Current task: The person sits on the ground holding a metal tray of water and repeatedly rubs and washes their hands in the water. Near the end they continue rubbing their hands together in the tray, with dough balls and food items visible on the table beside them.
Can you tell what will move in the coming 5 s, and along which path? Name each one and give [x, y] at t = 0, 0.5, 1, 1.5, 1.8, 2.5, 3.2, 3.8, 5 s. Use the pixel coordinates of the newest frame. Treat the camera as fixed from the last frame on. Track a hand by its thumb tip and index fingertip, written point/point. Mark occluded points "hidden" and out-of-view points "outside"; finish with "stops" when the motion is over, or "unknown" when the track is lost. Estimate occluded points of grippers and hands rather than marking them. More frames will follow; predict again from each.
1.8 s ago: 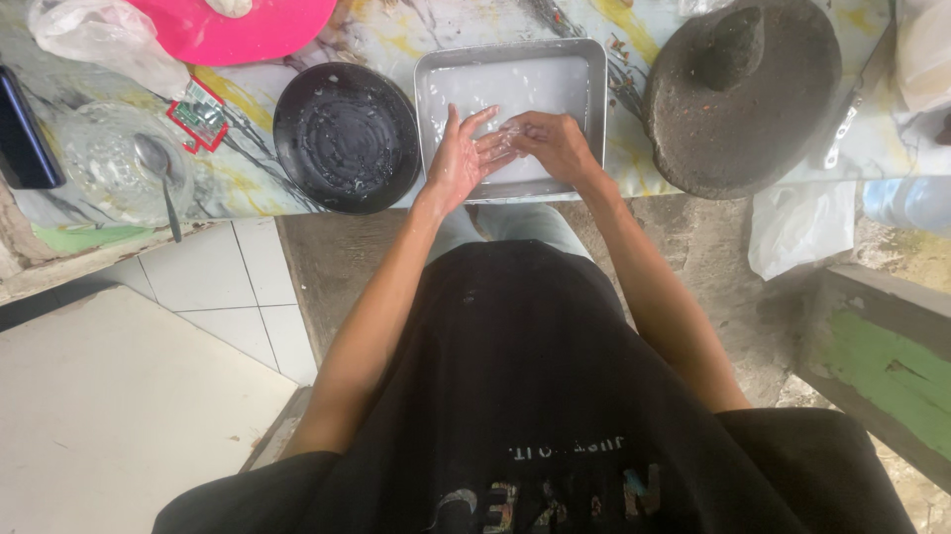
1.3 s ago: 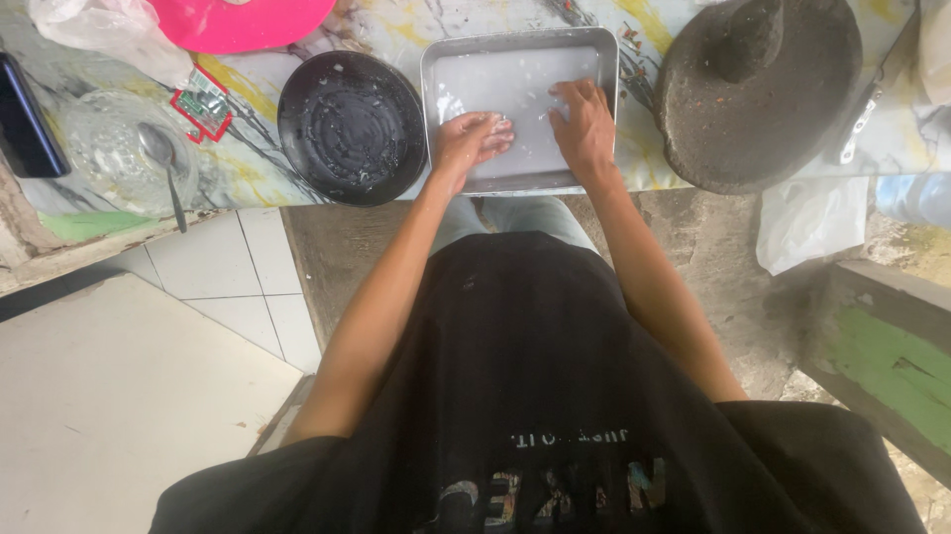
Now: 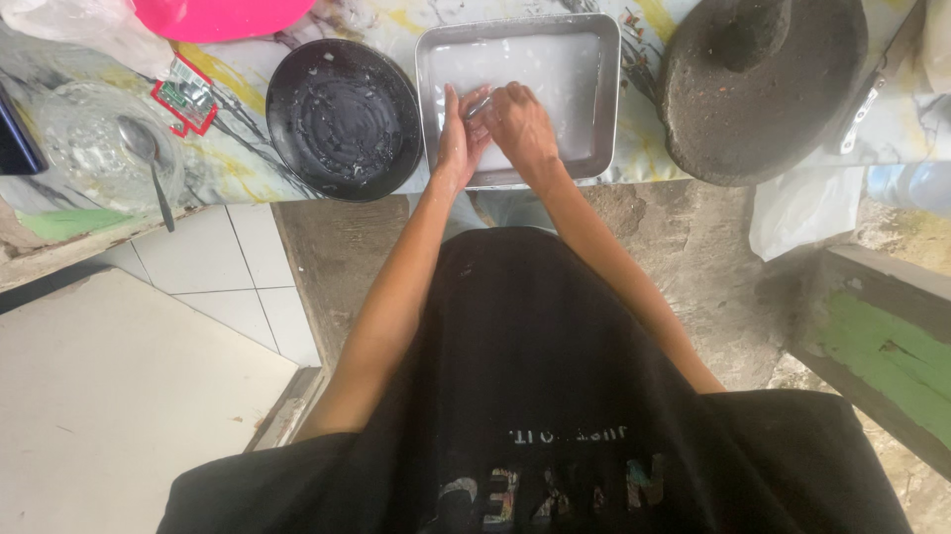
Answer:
left hand: [444, 50]/[505, 54] [450, 55]/[502, 56] [461, 59]/[502, 62] [455, 60]/[510, 68] [425, 54]/[512, 64] [473, 38]/[551, 49] [435, 38]/[513, 25] [445, 35]/[518, 17] [467, 59]/[501, 64]
right hand: [488, 100]/[496, 92] [491, 94]/[501, 89] [500, 95]/[508, 87] [496, 104]/[497, 86] [547, 76]/[557, 55] [504, 124]/[502, 114] [496, 121]/[491, 91] [497, 134]/[489, 105] [513, 76]/[505, 75]

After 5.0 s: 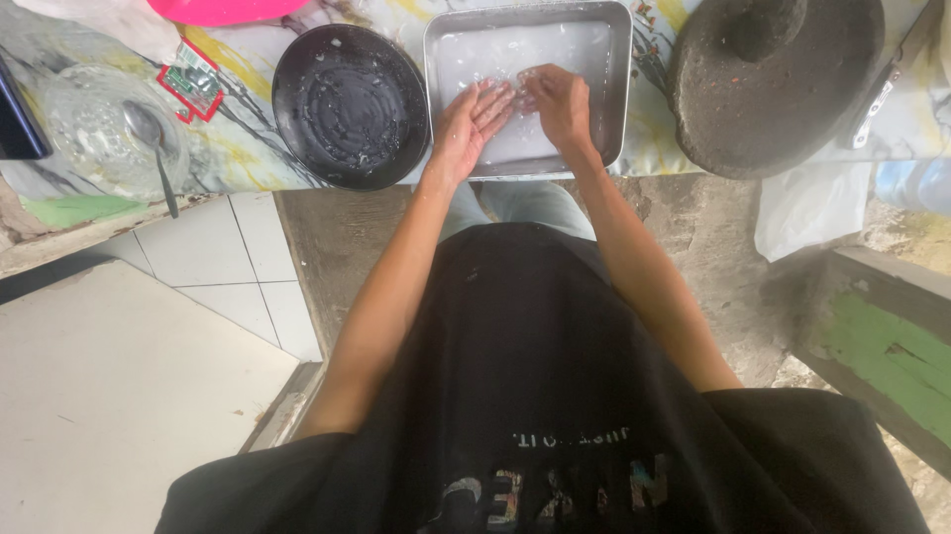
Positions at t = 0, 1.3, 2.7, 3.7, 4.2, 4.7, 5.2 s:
left hand: [476, 48]/[510, 55] [521, 73]/[524, 81] [515, 79]/[517, 95] [522, 76]/[545, 71] [520, 70]/[526, 70] [523, 75]/[531, 79] [500, 77]/[516, 90]
right hand: [521, 67]/[513, 67] [542, 82]/[552, 81] [550, 84]/[543, 87] [525, 105]/[519, 88] [527, 94]/[522, 92] [538, 92]/[527, 84] [558, 98]/[559, 80]

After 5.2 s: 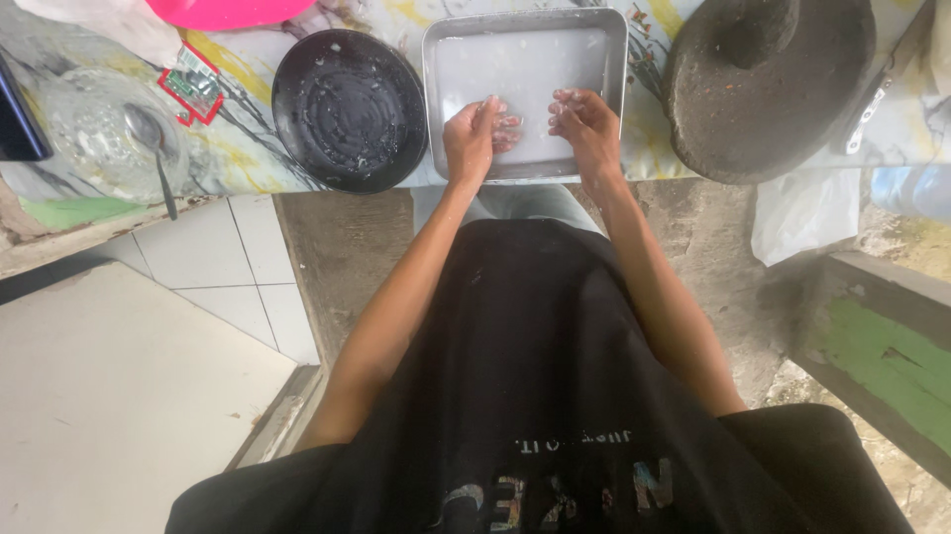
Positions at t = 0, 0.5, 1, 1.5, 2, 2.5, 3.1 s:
left hand: [498, 81]/[514, 94] [534, 83]/[505, 66] [533, 82]/[554, 92] [539, 93]/[544, 92] [528, 93]/[542, 87] [442, 94]/[468, 87] [313, 211]/[354, 176]
right hand: [555, 103]/[556, 85] [564, 85]/[531, 81] [540, 106]/[532, 105] [542, 109]/[533, 111] [538, 105]/[529, 102] [563, 91]/[558, 76] [552, 136]/[558, 105]

